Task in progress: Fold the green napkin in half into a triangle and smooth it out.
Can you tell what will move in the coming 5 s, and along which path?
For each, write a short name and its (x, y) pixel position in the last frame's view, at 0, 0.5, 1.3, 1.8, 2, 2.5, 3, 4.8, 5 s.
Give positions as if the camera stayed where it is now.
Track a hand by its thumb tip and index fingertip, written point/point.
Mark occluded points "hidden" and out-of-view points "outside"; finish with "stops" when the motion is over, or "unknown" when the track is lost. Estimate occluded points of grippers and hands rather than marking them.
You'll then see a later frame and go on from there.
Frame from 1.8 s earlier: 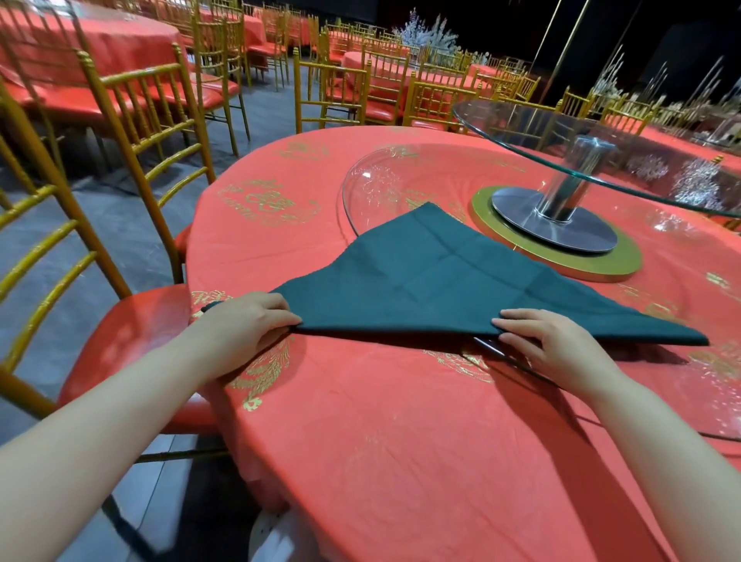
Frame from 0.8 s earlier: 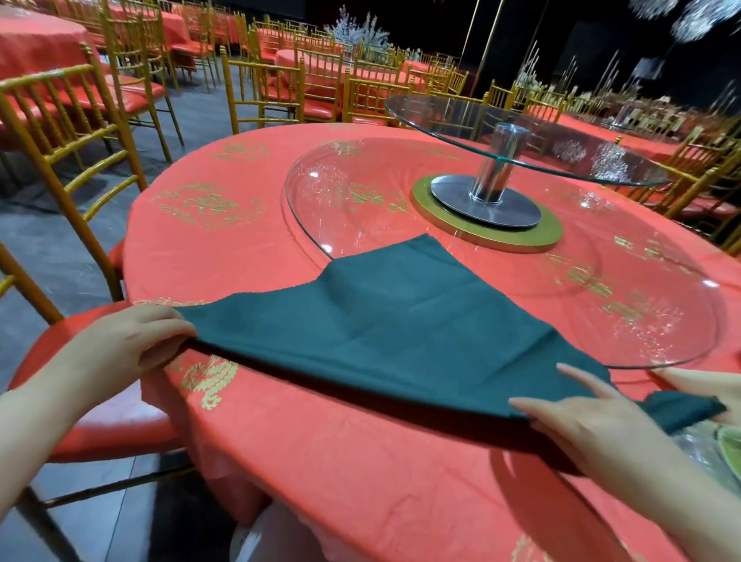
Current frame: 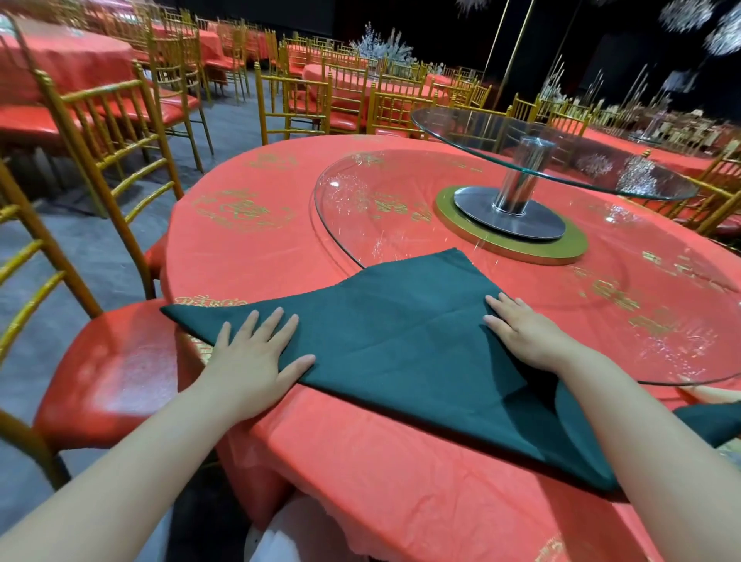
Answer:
dark green cloth napkin: (423, 345) (421, 344) (423, 348) (435, 348) (440, 343) (444, 346) (409, 348) (418, 355) (428, 354)
left hand: (312, 357)/(295, 309) (309, 350)/(287, 305) (281, 346)/(256, 300) (307, 346)/(304, 297) (376, 417)/(382, 400) (325, 371)/(339, 370) (284, 360)/(312, 350) (426, 428)/(414, 358) (429, 436)/(411, 358)
right hand: (485, 317)/(485, 294) (480, 314)/(481, 291) (289, 446)/(294, 364) (407, 491)/(387, 399) (427, 453)/(413, 391) (524, 456)/(496, 423) (571, 501)/(528, 470) unknown

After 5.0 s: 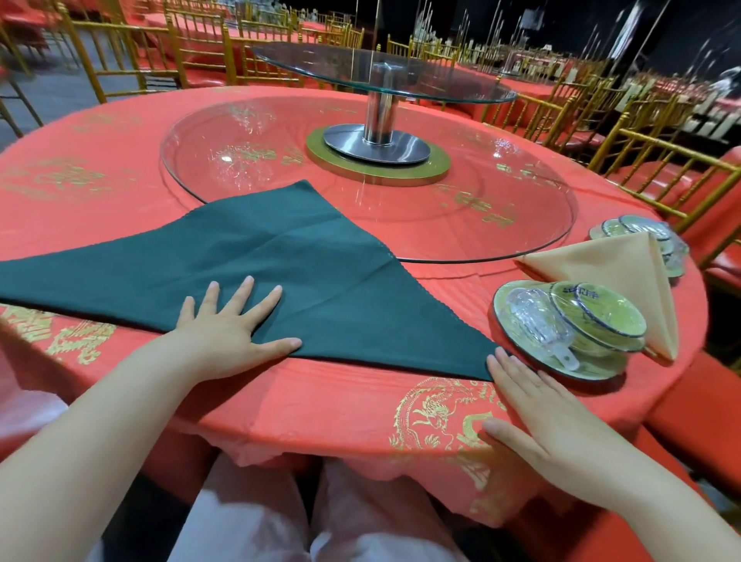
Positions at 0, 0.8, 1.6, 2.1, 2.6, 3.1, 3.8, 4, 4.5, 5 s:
dark green cloth napkin: (289, 272) (278, 269) (289, 276) (298, 308) (289, 290) (285, 286) (289, 288) (290, 289) (279, 282) (276, 276)
left hand: (298, 343)/(280, 284) (360, 360)/(365, 324) (377, 356)/(380, 353) (402, 403)/(406, 395) (319, 361)/(317, 332) (304, 340)/(298, 304) (302, 355)/(311, 325) (310, 359)/(314, 336) (313, 365)/(309, 341) (306, 385)/(317, 303)

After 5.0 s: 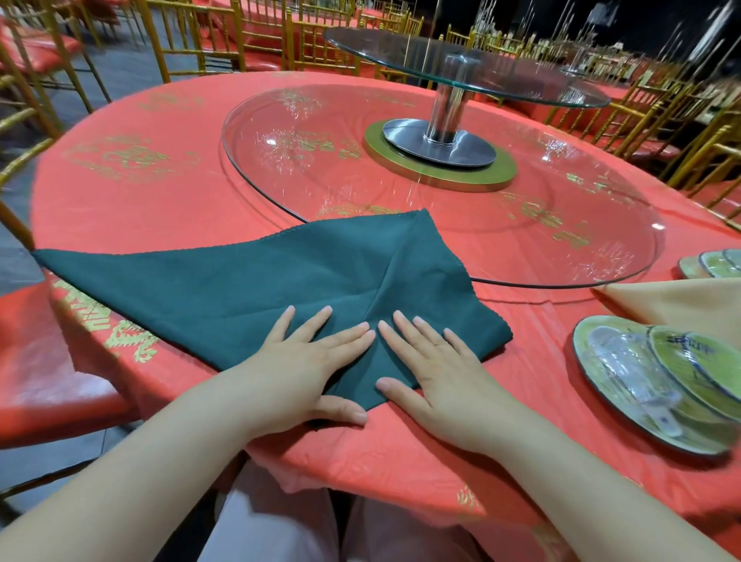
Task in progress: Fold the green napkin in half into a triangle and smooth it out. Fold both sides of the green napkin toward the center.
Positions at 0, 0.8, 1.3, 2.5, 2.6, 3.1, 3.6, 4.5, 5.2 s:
dark green cloth napkin: (342, 290) (339, 296) (336, 300) (349, 310) (359, 309) (386, 318) stops
left hand: (371, 422)/(379, 321) (354, 428)/(375, 325) (188, 380)/(208, 335) (271, 262)/(279, 264) (313, 260)/(319, 264) (390, 276)/(388, 251) (396, 220)/(400, 204) (391, 221)/(391, 175) (356, 419)/(371, 350)
right hand: (390, 381)/(381, 314) (491, 338)/(466, 278) (234, 399)/(249, 398) (289, 411)/(304, 373) (308, 405)/(319, 380) (356, 391)/(349, 379) (356, 392)/(347, 379) (346, 402)/(348, 376) (406, 409)/(388, 362)

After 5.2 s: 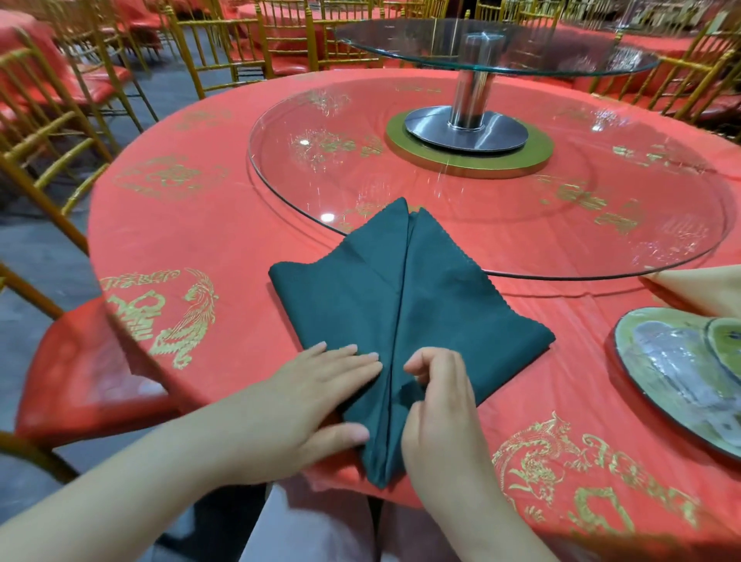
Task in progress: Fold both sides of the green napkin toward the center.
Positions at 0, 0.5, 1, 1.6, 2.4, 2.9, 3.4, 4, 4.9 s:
left hand: (372, 425)/(388, 354) (386, 444)/(391, 350) (369, 447)/(366, 391) (365, 465)/(372, 373) (389, 436)/(358, 389) (346, 363)/(328, 284) (351, 344)/(326, 277) (413, 234)/(414, 218) (388, 380)/(403, 313)
right hand: (426, 413)/(403, 366) (409, 460)/(391, 358) (392, 447)/(377, 433) (374, 444)/(376, 434) (377, 433)/(360, 358) (385, 430)/(362, 361) (356, 474)/(336, 400) (362, 464)/(349, 406) (392, 401)/(412, 349)

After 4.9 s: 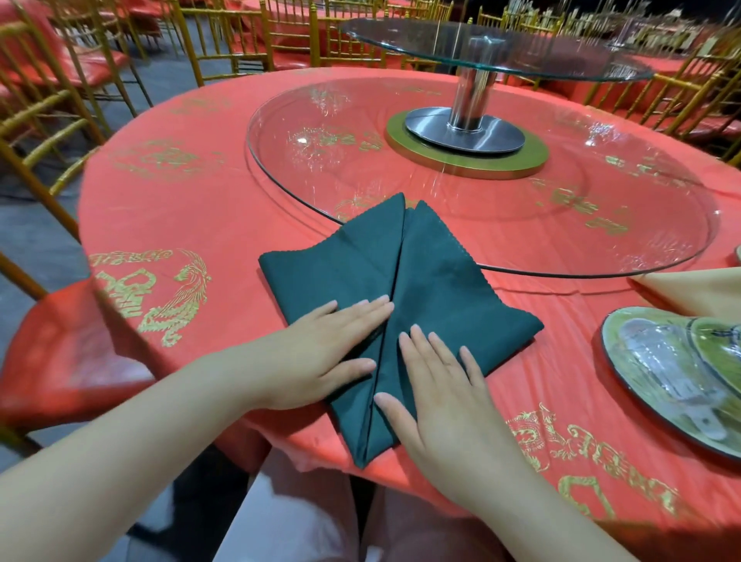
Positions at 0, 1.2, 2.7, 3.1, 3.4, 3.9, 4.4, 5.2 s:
dark green cloth napkin: (394, 307) (383, 320) (389, 276) (406, 270) (424, 311) (420, 378) (419, 409) (411, 426)
left hand: (380, 364)/(396, 300) (361, 463)/(356, 429) (352, 314)/(353, 318) (377, 215)/(393, 224) (422, 120)/(463, 133) (407, 249)/(408, 260) (399, 286)/(405, 288) (442, 334)/(436, 277)
right hand: (383, 384)/(404, 338) (382, 407)/(385, 351) (399, 340)/(394, 322) (439, 251)/(418, 240) (528, 189)/(493, 179) (452, 271)/(440, 270) (497, 327)/(523, 351) (480, 322)/(480, 302)

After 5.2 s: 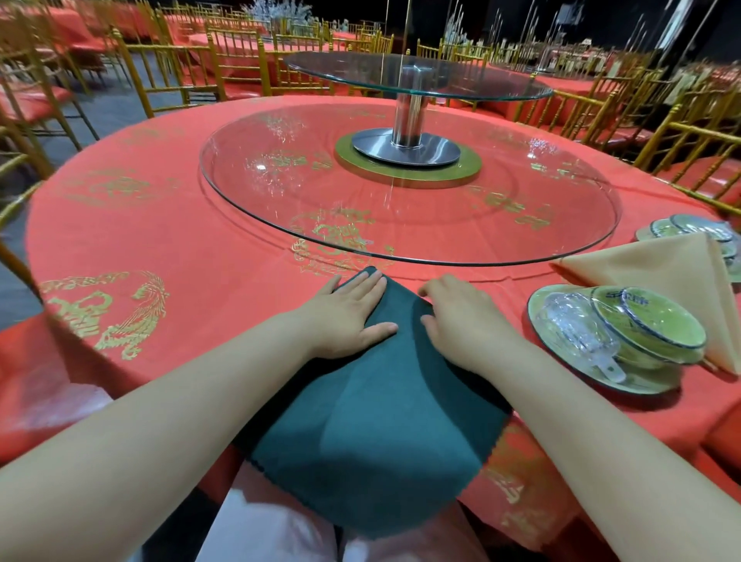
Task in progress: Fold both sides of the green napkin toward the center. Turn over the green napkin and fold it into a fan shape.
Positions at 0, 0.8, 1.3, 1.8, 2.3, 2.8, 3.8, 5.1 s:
dark green cloth napkin: (373, 411) (382, 415) (369, 409) (367, 409) (367, 393) (369, 390) (368, 336) (373, 331)
left hand: (392, 323)/(385, 275) (395, 322)/(391, 274) (347, 297)/(352, 271) (329, 358)/(318, 299) (294, 515)/(365, 413) (319, 482)/(361, 467) (338, 299)/(316, 313) (363, 342)/(350, 296)
right hand: (425, 309)/(425, 292) (468, 389)/(472, 326) (368, 310)/(364, 265) (341, 323)/(342, 285) (353, 323)/(346, 300) (437, 489)/(390, 439) (392, 315)/(415, 327) (405, 298)/(424, 303)

